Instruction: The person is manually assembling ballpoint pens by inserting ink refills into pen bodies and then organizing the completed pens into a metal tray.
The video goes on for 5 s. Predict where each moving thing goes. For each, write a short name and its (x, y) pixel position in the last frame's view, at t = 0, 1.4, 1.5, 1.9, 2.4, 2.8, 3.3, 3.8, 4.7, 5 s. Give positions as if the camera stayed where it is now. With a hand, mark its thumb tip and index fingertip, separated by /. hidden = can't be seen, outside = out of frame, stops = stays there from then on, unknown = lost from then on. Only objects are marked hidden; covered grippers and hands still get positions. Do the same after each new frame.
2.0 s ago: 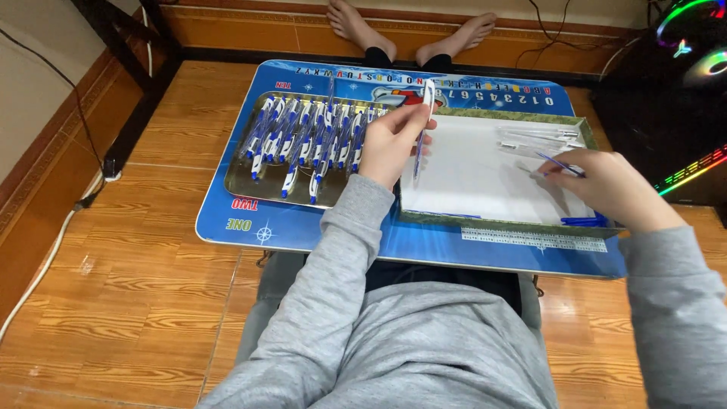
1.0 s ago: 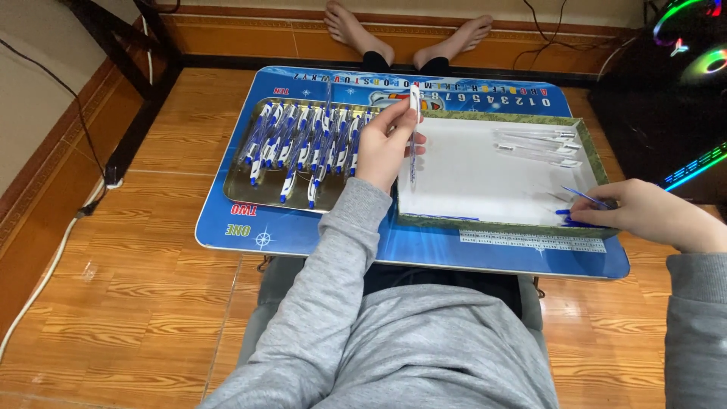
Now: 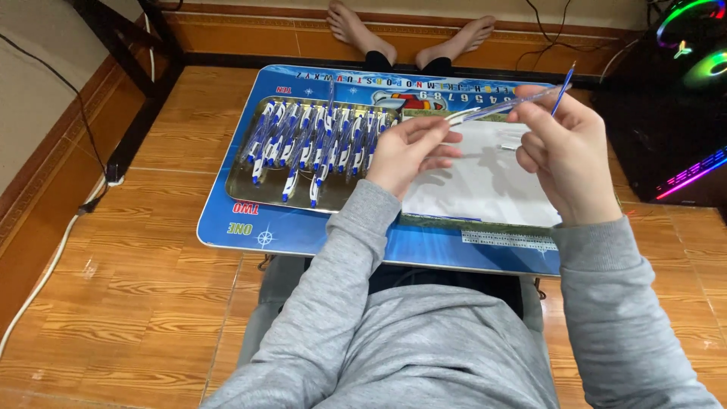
blue ink refill: (562, 93) (537, 137) (537, 137) (541, 132) (548, 126) (564, 71) (535, 78) (526, 79) (436, 111) (435, 109)
clear pen with white clip: (500, 107) (542, 145) (542, 145) (541, 143) hidden hidden hidden hidden hidden hidden
blue ink refill: hidden (464, 114) (464, 114) (466, 112) (464, 114) (476, 118) (457, 109) (455, 110) (444, 100) (444, 100)
left hand: (443, 130)/(446, 121) (438, 134)/(445, 132) (438, 134)/(445, 131) (438, 133)/(446, 130) (439, 135)/(444, 131) (442, 138)/(445, 134) (433, 130)/(435, 125) (436, 134)/(438, 129) (427, 128)/(434, 130) (427, 129)/(433, 130)
right hand: (528, 108)/(519, 92) (533, 149)/(536, 138) (534, 149)/(536, 137) (537, 150)/(538, 135) (546, 141)/(542, 135) (522, 80)/(503, 73) (502, 82)/(486, 76) (484, 86)/(472, 78) (427, 132)/(423, 138) (424, 129)/(423, 137)

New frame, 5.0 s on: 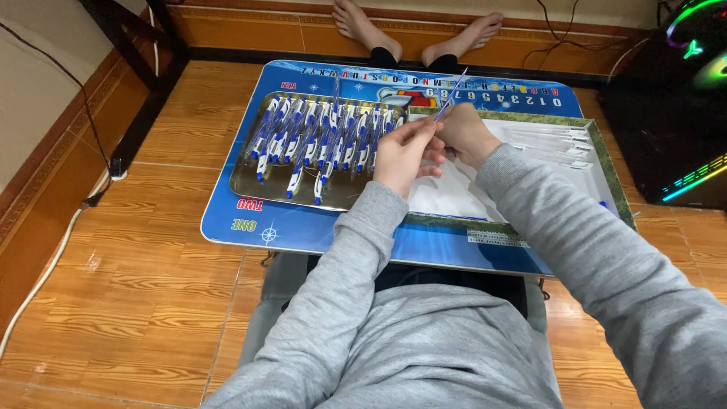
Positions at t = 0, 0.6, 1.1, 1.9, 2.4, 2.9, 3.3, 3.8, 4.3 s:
blue ink refill: (440, 105) (495, 65) (469, 158) (443, 191) (452, 173) (469, 138) (486, 105) (556, 78) (589, 81)
blue ink refill: (450, 95) (451, 93) (451, 175) (451, 217) (453, 215) hidden hidden hidden hidden
clear pen with white clip: (331, 151) (331, 151) (331, 151) (331, 151) (326, 139) (323, 130) (392, 87) (475, 129) (435, 133)
left hand: (432, 125)/(438, 126) (437, 125)/(439, 125) (401, 114)/(406, 109) (389, 112)/(397, 111) (339, 144)/(336, 141) (323, 135)/(322, 124) (386, 90)/(369, 51) (451, 115)/(459, 123) (444, 111)/(437, 103)
right hand: (428, 125)/(427, 133) (460, 85)/(444, 90) (454, 184)/(450, 176) (439, 213)/(436, 215) (442, 199)/(439, 199) (452, 158)/(447, 160) (466, 107)/(449, 115) (504, 89)/(496, 84) (555, 75)/(509, 106)

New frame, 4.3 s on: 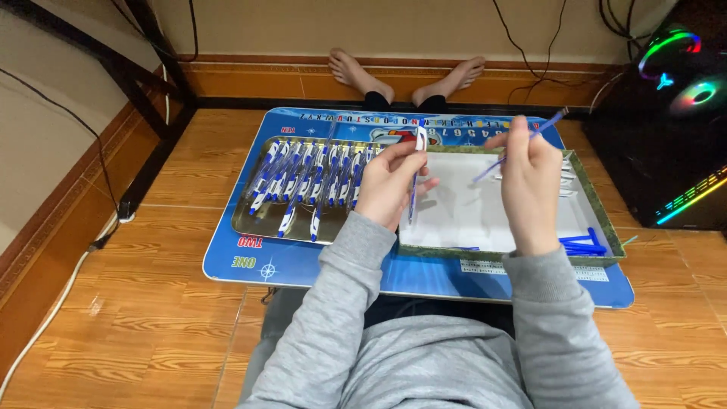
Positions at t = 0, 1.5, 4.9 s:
blue ink refill: (545, 125) (501, 141) hidden
clear pen with white clip: (416, 173) (446, 167) (427, 171)
blue pen plunger: (488, 170) (563, 238) hidden
left hand: (424, 152)/(419, 144) (456, 175)/(446, 163) (411, 151)/(402, 137)
right hand: (516, 121)/(480, 147) (474, 140)/(462, 134) outside

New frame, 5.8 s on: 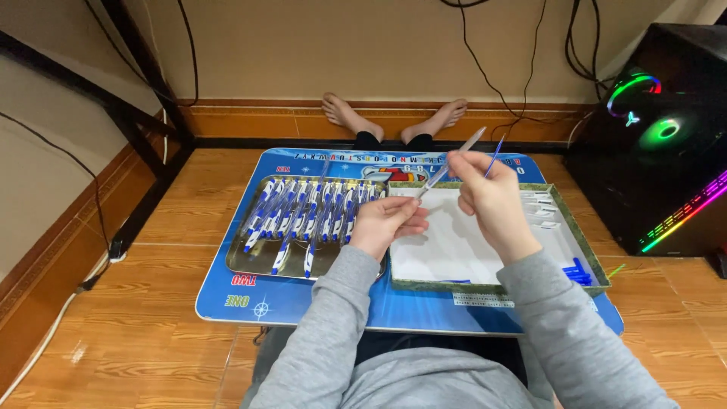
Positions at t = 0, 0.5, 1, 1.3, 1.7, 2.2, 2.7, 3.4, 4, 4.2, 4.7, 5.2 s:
blue ink refill: (494, 158) (503, 171) (514, 196) (519, 194) (502, 182) (464, 159) (421, 184) (428, 174) (453, 192) (456, 189) (434, 248) (426, 258)
clear pen with white clip: (452, 161) (502, 177) (512, 204) (512, 201) hidden hidden hidden hidden hidden hidden hidden hidden
blue ink refill: (425, 189) (415, 172) (417, 176) (420, 178) (427, 194) (401, 182) (353, 175) (363, 178) (424, 189) (429, 192) (422, 271) (423, 279)
left hand: (415, 202)/(416, 200) (401, 199)/(405, 195) (402, 202)/(407, 198) (405, 206)/(408, 202) (415, 213)/(415, 210) (399, 209)/(399, 210) (366, 203)/(382, 207) (371, 201)/(384, 206) (418, 220)/(423, 223) (408, 211)/(405, 207) (364, 191)/(356, 182) (348, 195)/(342, 186)
right hand: (456, 155)/(452, 155) (485, 171)/(486, 159) (513, 204)/(511, 194) (513, 204)/(515, 194) (477, 184)/(467, 182) (437, 161)/(431, 164) (402, 200)/(404, 207) (414, 183)/(413, 189) (422, 198)/(419, 197) (429, 201)/(426, 199) (428, 272)/(430, 267) (424, 279)/(423, 278)

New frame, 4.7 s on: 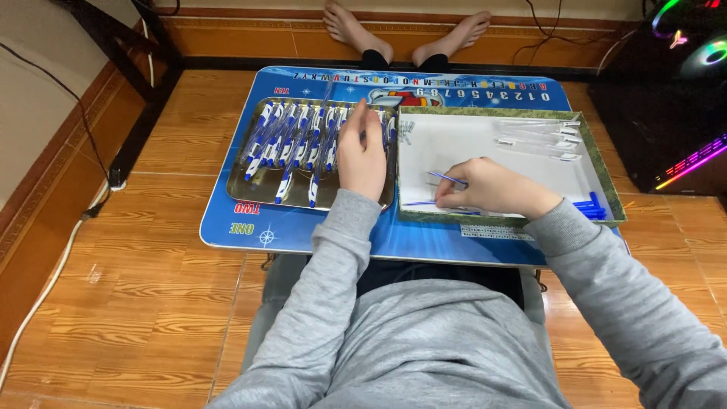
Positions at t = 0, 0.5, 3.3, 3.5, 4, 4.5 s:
blue ink refill: (450, 178) (440, 189) hidden hidden (479, 120) (480, 123)
clear pen with white clip: (289, 173) (289, 173) (389, 108) (414, 104) (428, 110) (426, 110)
blue pen plunger: hidden hidden (390, 60) (418, 54) (416, 57) (409, 57)
left hand: (374, 110)/(363, 101) (355, 116)/(347, 107) (391, 113)/(402, 101) (414, 103)/(416, 89) (425, 105)/(426, 93) (423, 106)/(423, 93)
right hand: (442, 204)/(443, 199) (436, 212)/(435, 211) outside (653, 16)/(601, 24) (469, 107)/(448, 103) (460, 113)/(446, 105)

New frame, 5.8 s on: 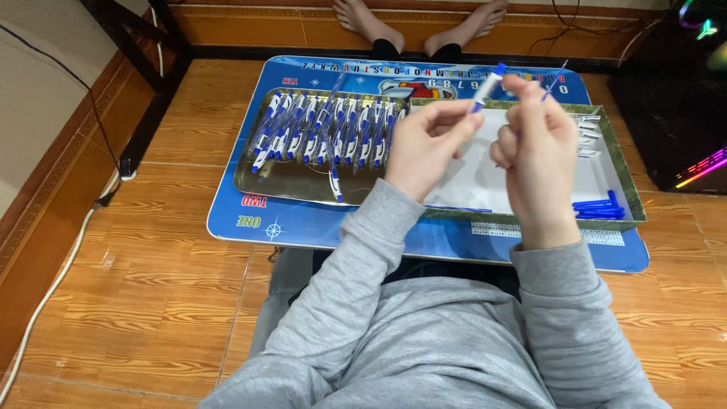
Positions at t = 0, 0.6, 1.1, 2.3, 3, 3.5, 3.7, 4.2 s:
blue ink refill: (551, 86) (621, 64) (611, 181) (585, 106) (665, 57) (576, 127) (591, 118) (550, 77)
clear pen with white clip: (475, 108) (477, 132) (457, 128) (522, 105) (605, 56) (559, 129) (555, 126) hidden
blue ink refill: hidden hidden hidden (494, 114) (467, 91) (462, 87) (462, 90) (477, 107)
blue pen plunger: (500, 69) (553, 84) (589, 204) hidden hidden hidden hidden hidden
left hand: (479, 126)/(475, 108) (474, 136)/(483, 126) (460, 121)/(467, 114) (462, 120)/(460, 128) (435, 113)/(449, 118) (431, 112)/(441, 113) (435, 118)/(443, 114) (456, 131)/(460, 127)
right hand: (533, 90)/(506, 82) (571, 64)/(558, 70) (590, 200)/(590, 193) (531, 107)/(522, 90) (602, 54)/(601, 58) (566, 144)/(561, 128) (568, 128)/(566, 114) (508, 82)/(493, 75)

